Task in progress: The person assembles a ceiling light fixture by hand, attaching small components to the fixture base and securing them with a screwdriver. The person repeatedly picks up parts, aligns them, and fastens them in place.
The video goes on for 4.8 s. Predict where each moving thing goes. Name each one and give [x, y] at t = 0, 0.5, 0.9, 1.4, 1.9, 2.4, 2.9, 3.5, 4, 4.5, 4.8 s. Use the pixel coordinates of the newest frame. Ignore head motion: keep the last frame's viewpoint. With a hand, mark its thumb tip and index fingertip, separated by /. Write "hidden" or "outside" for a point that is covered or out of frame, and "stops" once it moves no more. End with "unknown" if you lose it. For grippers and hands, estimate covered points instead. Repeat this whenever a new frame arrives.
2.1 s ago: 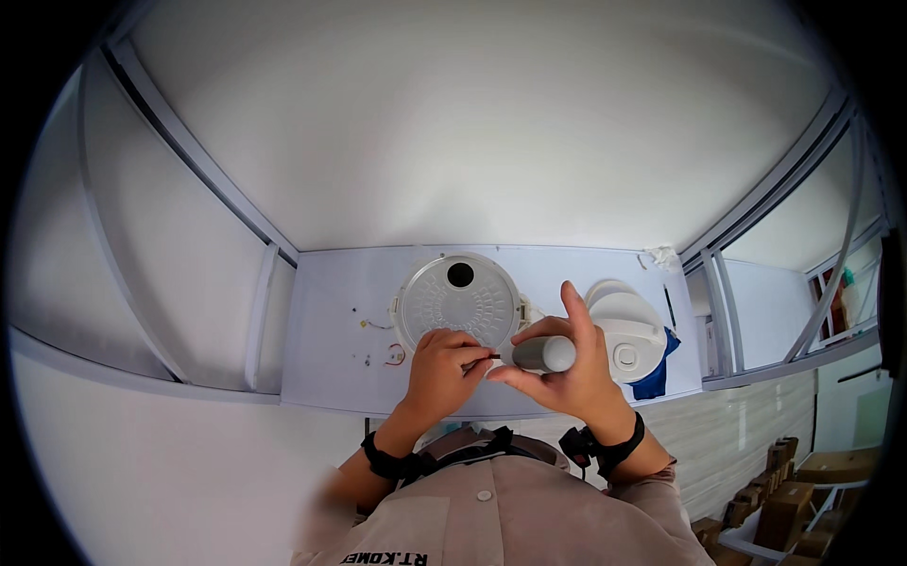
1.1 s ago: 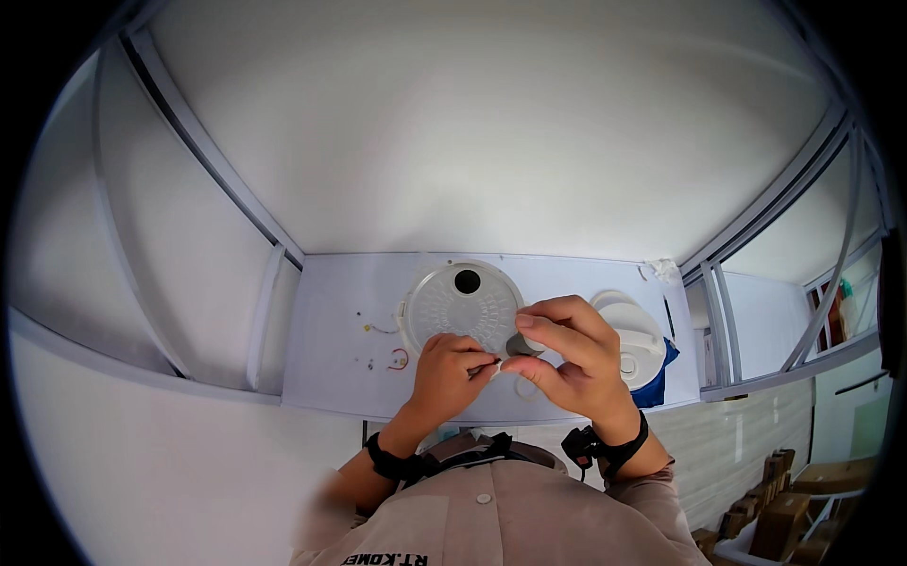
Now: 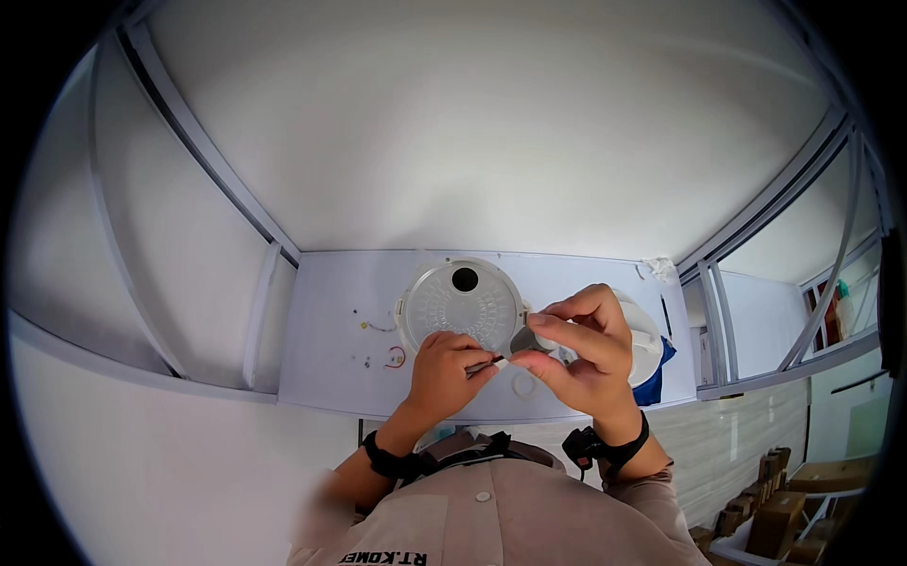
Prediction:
left hand: [493, 371]/[490, 360] [524, 360]/[509, 329] [516, 353]/[506, 315] [519, 355]/[514, 311] [515, 361]/[505, 321] [500, 372]/[502, 335] [492, 367]/[487, 356] stops
right hand: [514, 368]/[528, 317] [513, 371]/[515, 322] [505, 351]/[512, 301] [508, 356]/[515, 299] [514, 355]/[517, 298] [516, 357]/[517, 312] [502, 367]/[522, 318] [515, 382]/[503, 337] [506, 374]/[514, 326] [507, 372]/[528, 310] [512, 359]/[532, 302]

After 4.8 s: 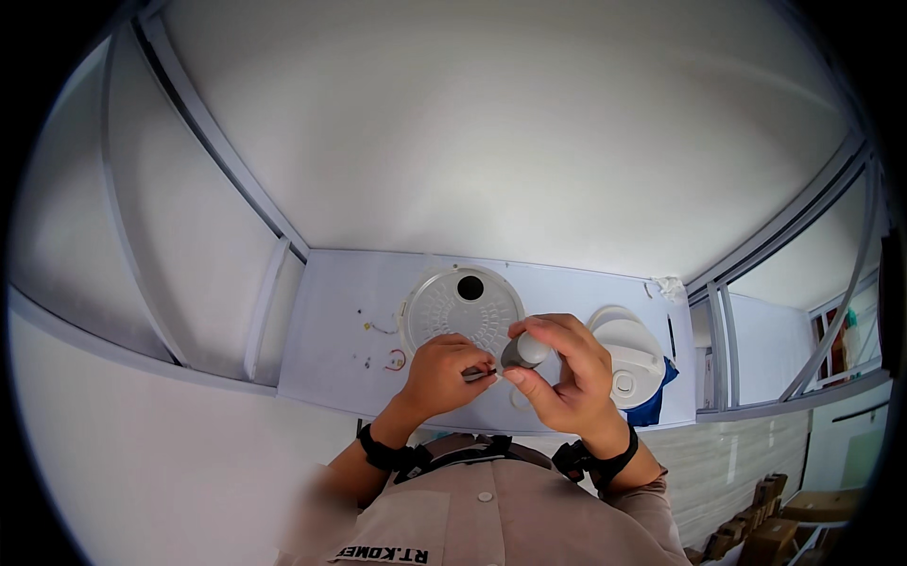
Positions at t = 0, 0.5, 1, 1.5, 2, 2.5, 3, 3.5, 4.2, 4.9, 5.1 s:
grey-handled screwdriver: [520, 354] [559, 325] [540, 343] [523, 394] [523, 395] [476, 407] [469, 407] [470, 409] [491, 402] [535, 406] [530, 398]
small metal screw: hidden hidden hidden hidden hidden hidden [373, 360] [371, 360] [366, 355] [412, 372] [409, 371]
left hand: [489, 376]/[488, 364] [489, 377]/[491, 370] [477, 375]/[479, 375] [431, 361]/[439, 351] [380, 359]/[378, 345] [370, 367]/[363, 359] [375, 370]/[368, 364] [373, 364]/[372, 362] [362, 358]/[369, 349] [414, 376]/[412, 367] [406, 380]/[404, 375]
right hand: [505, 375]/[528, 321] [544, 323]/[546, 296] [528, 344]/[534, 335] [506, 397]/[502, 377] [503, 403]/[491, 381] [485, 417]/[463, 396] [479, 414]/[460, 397] [475, 416]/[462, 399] [497, 407]/[489, 389] [546, 413]/[540, 392] [541, 403]/[535, 384]

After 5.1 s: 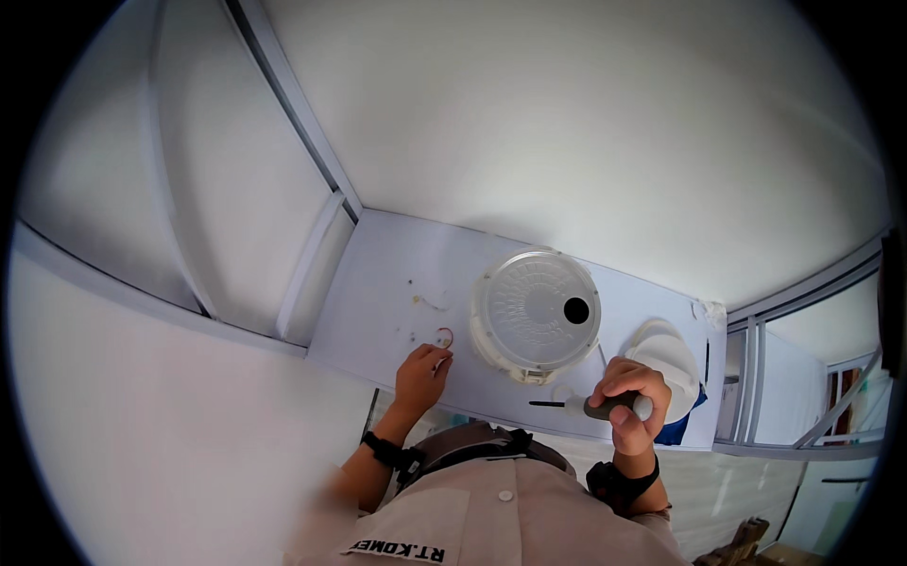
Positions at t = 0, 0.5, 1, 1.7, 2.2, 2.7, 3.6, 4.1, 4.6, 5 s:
grey-handled screwdriver: [598, 406] [551, 390] [542, 384] [550, 385] [600, 390] [646, 414] [644, 424] [644, 422] [620, 406] [617, 396]
small metal screw: hidden [412, 337] [412, 337] [415, 326] [484, 332] [536, 362] stops
left hand: [449, 361]/[449, 355] [458, 358]/[459, 353] [410, 337]/[405, 330] [417, 329]/[414, 327] [476, 335]/[478, 327] [530, 366]/[534, 361] stops
right hand: [608, 412]/[606, 392] [551, 391]/[549, 381] [539, 387]/[538, 376] [548, 388]/[548, 377] [627, 392]/[623, 372] [678, 423]/[674, 403] [662, 426]/[663, 411] [664, 423]/[664, 410] [629, 404]/[637, 397] [622, 389]/[630, 384]

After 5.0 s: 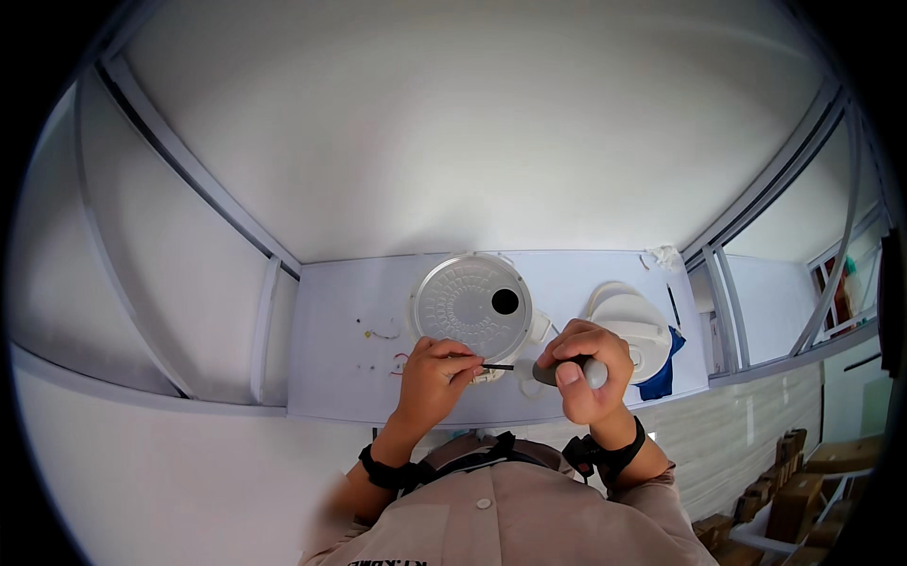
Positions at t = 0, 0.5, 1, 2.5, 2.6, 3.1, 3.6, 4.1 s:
grey-handled screwdriver: [548, 371] [547, 362] [544, 364] [493, 363] [493, 358] [496, 347] [495, 346] [496, 332]
right hand: [552, 362]/[559, 355] [550, 348]/[558, 343] [539, 356]/[551, 347] [495, 374]/[477, 337] [490, 376]/[475, 333] [477, 378]/[480, 321] [482, 376]/[473, 329] [479, 379]/[464, 335]

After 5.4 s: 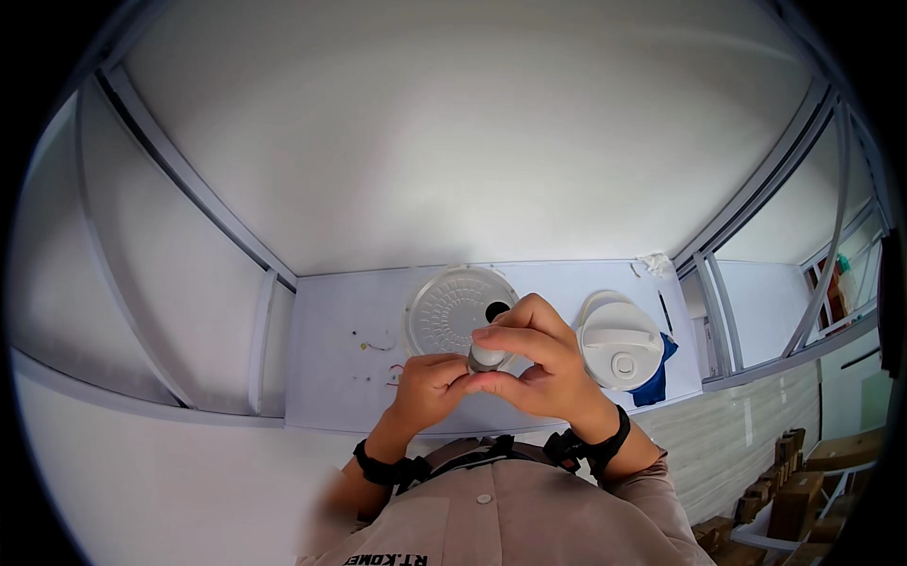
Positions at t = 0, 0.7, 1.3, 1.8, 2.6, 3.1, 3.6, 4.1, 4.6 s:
grey-handled screwdriver: [485, 357] [477, 362] [479, 364] [487, 360] [482, 359] [520, 352] [530, 351] [511, 369] [499, 382]
left hand: [477, 377]/[475, 370] [473, 382]/[473, 372] [474, 381]/[469, 373] [480, 381]/[475, 370] [480, 379]/[474, 368] [484, 386]/[477, 370] [470, 395]/[474, 377] [436, 390]/[443, 375] [417, 356]/[421, 339]
right hand: [474, 377]/[470, 335] [467, 394]/[478, 343] [466, 389]/[463, 336] [467, 387]/[486, 336] [467, 381]/[480, 323] [507, 369]/[529, 302] [527, 365]/[516, 333] [507, 380]/[498, 357] [491, 392]/[481, 369]

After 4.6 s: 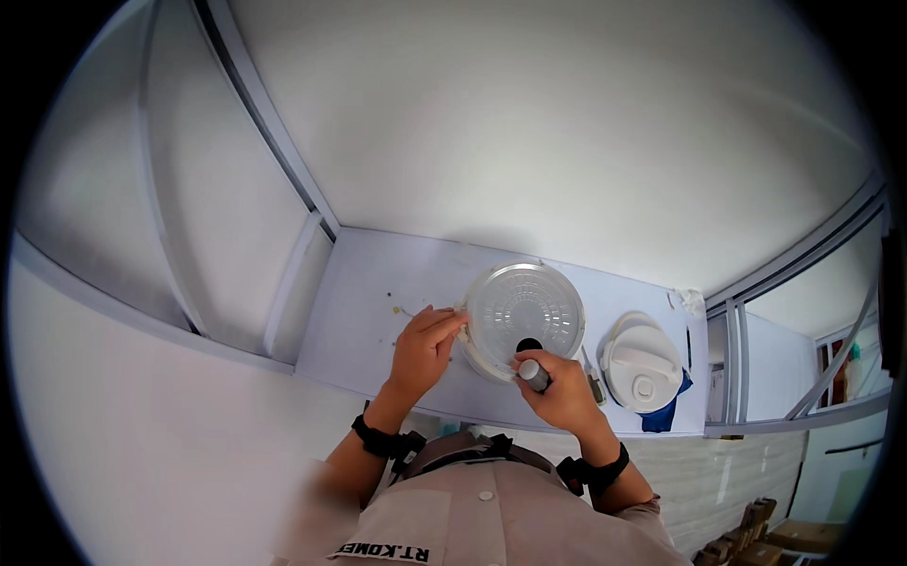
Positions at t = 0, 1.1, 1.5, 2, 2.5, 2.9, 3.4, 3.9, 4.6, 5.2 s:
grey-handled screwdriver: [533, 375] [451, 390] [464, 385] [526, 402] [603, 415] [608, 405] [602, 407] [592, 384] [551, 365] [529, 364]
small metal screw: hidden [374, 349] [383, 338] [424, 326] [490, 365] [489, 364] [491, 361] [492, 362] [492, 360] hidden
left hand: [456, 331]/[465, 315] [380, 353]/[372, 343] [386, 339]/[383, 339] [417, 332]/[421, 324] [487, 366]/[489, 358] stops
right hand: [522, 384]/[519, 358] [436, 398]/[426, 378] [446, 392]/[440, 370] [492, 398]/[501, 379] [585, 405]/[603, 388] [588, 399]/[603, 383] [586, 402]/[600, 385] [579, 380]/[606, 350] [512, 373]/[565, 325] [518, 383]/[532, 323]

